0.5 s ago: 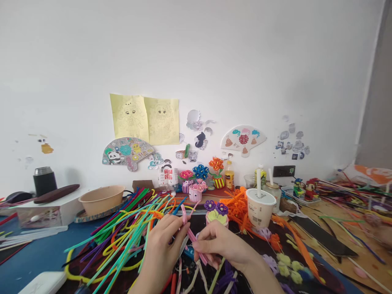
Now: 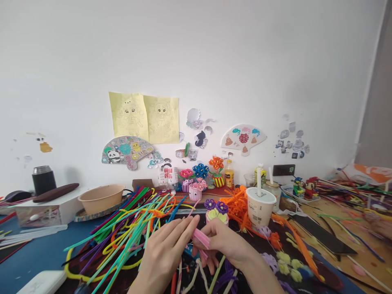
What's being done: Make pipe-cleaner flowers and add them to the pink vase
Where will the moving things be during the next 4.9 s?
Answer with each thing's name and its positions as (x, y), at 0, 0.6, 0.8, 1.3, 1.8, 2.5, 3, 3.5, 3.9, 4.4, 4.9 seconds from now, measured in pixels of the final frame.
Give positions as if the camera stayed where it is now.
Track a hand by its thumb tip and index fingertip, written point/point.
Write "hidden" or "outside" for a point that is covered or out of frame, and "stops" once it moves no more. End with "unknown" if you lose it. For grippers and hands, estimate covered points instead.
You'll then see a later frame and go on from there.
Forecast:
bundle of short pink pipe cleaners: (201, 238) (202, 244) (203, 240) (201, 244) (200, 244) (196, 237) (194, 243) stops
left hand: (183, 238)/(197, 222) (192, 242)/(198, 228) (189, 238)/(202, 225) (192, 243)/(201, 230) (192, 243)/(200, 230) (185, 224)/(191, 218) (193, 227)/(193, 241) (193, 227)/(194, 240) (192, 225)/(189, 240) (192, 225)/(190, 243) (193, 225)/(190, 244)
right hand: (191, 243)/(192, 260) (193, 239)/(192, 261) (194, 242)/(192, 257) (197, 240)/(193, 260) (199, 244)/(205, 262) (195, 242)/(196, 258) (189, 249)/(193, 262) (190, 250)/(194, 263) (191, 248)/(194, 259) (191, 251)/(190, 262) (188, 252)/(190, 264)

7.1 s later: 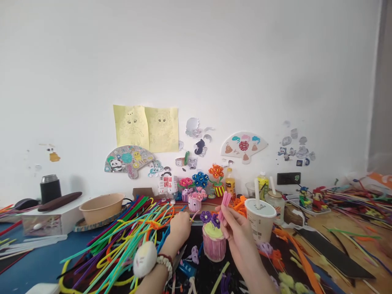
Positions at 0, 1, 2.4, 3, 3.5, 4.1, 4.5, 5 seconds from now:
bundle of short pink pipe cleaners: (224, 207) (201, 222) (199, 224) (196, 228) (195, 224) (195, 224) (194, 226) (191, 226)
single pink pipe cleaner: (193, 216) (186, 207) (179, 219) (181, 224) (180, 222) (180, 222) (181, 225) (186, 228)
left hand: (192, 222)/(188, 220) (179, 212)/(180, 214) (160, 232)/(164, 231) (171, 236)/(173, 235) (167, 236)/(170, 237) (168, 237)/(169, 237) (172, 239)/(172, 238) (180, 243)/(180, 241)
right hand: (221, 207)/(218, 216) (200, 221)/(198, 235) (196, 224)/(199, 239) (193, 230)/(198, 249) (194, 224)/(201, 246) (196, 223)/(204, 243) (193, 229)/(198, 246) (189, 230)/(191, 240)

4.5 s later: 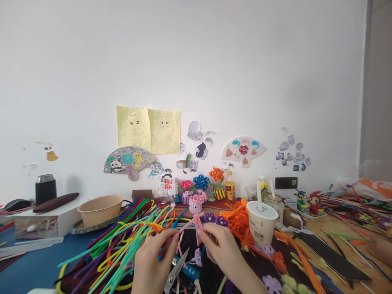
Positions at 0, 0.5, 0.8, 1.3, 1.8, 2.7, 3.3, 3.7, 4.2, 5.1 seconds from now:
bundle of short pink pipe cleaners: (199, 227) (197, 227) (189, 234) (188, 236) (189, 236) (190, 237) (196, 238) (196, 241) (195, 244) (199, 246)
single pink pipe cleaner: (187, 225) (192, 229) (193, 223) (187, 232) (190, 226) (190, 233) (193, 237) (190, 237) (185, 231) hidden
left hand: (179, 240)/(178, 238) (187, 244)/(186, 242) (187, 241)/(186, 244) (190, 243)/(188, 256) (188, 240)/(186, 254) (191, 241)/(188, 252) (178, 237)/(177, 231) (192, 250)/(194, 236) (183, 247)/(190, 240) (185, 249)/(190, 248)
right hand: (198, 230)/(204, 248) (196, 231)/(197, 241) (188, 238)/(187, 241) (195, 237)/(186, 233) (191, 237)/(188, 239) (193, 238)/(189, 242) (196, 236)/(190, 242) (193, 240)/(191, 252) (190, 243)/(189, 253) (190, 245)/(189, 252)

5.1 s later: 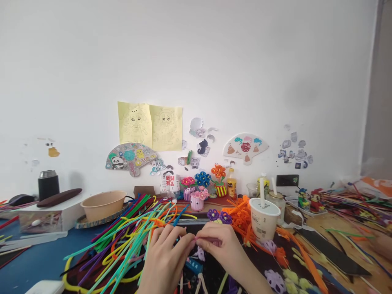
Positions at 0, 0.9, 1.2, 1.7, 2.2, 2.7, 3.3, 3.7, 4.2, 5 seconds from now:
bundle of short pink pipe cleaners: (203, 240) (197, 247) (194, 246) (210, 237) (205, 241) (209, 237) (214, 252) (207, 242) (195, 243) (196, 218)
single pink pipe cleaner: hidden (177, 248) (183, 263) (190, 236) (185, 231) (187, 224) (189, 255) (184, 236) (186, 242) (185, 233)
left hand: (189, 244)/(194, 242) (195, 247)/(191, 262) (191, 245)/(188, 260) (191, 241)/(192, 235) (194, 243)/(189, 256) (190, 235)/(191, 244) (190, 248)/(198, 246) (193, 244)/(190, 249) (196, 243)/(190, 260) (190, 232)/(187, 235)
right hand: (194, 240)/(193, 247) (191, 248)/(190, 257) (196, 242)/(188, 253) (197, 236)/(196, 245) (194, 241)/(192, 250) (198, 234)/(194, 243) (200, 244)/(203, 260) (192, 241)/(191, 251) (200, 238)/(196, 253) (205, 220)/(216, 205)

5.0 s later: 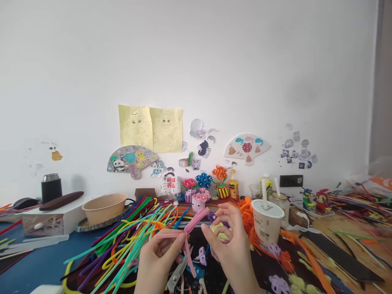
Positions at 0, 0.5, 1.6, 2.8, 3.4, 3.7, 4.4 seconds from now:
bundle of short pink pipe cleaners: (195, 221) (198, 225) (191, 222) (202, 224) (194, 231) (192, 230) (195, 226)
single pink pipe cleaner: (184, 237) (187, 240) (189, 242) (188, 244) hidden hidden hidden
left hand: (189, 236)/(186, 239) (191, 239)/(189, 242) (191, 238)/(192, 248) (198, 242)/(192, 242) (198, 245)/(192, 252) (198, 243)/(195, 244) (192, 239)/(189, 253)
right hand: (205, 223)/(216, 208) (184, 243)/(184, 249) (194, 239)/(194, 245) (201, 226)/(202, 236) (192, 238)/(198, 246) (193, 236)/(196, 244) (191, 237)/(192, 244)

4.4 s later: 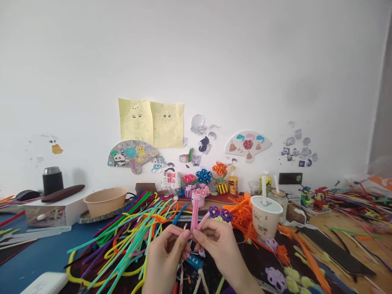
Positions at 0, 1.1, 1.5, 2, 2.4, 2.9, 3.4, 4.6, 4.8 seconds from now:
bundle of short pink pipe cleaners: (195, 220) (191, 226) (191, 230) (188, 231) (195, 236) (193, 234) stops
left hand: (192, 232)/(189, 245) (191, 232)/(191, 243) (192, 235)/(192, 244) (193, 234)/(191, 246) (199, 241)/(192, 256) (193, 233)/(189, 251) (195, 234)/(192, 242) (190, 234)/(189, 241) (191, 232)/(190, 239)
right hand: (191, 230)/(192, 237) (188, 245)/(191, 251) (187, 257)/(190, 257) (191, 234)/(193, 239) (193, 236)/(195, 235) (190, 233)/(193, 236) (192, 231)/(194, 237) (195, 231)/(196, 231) (193, 231)/(193, 234)

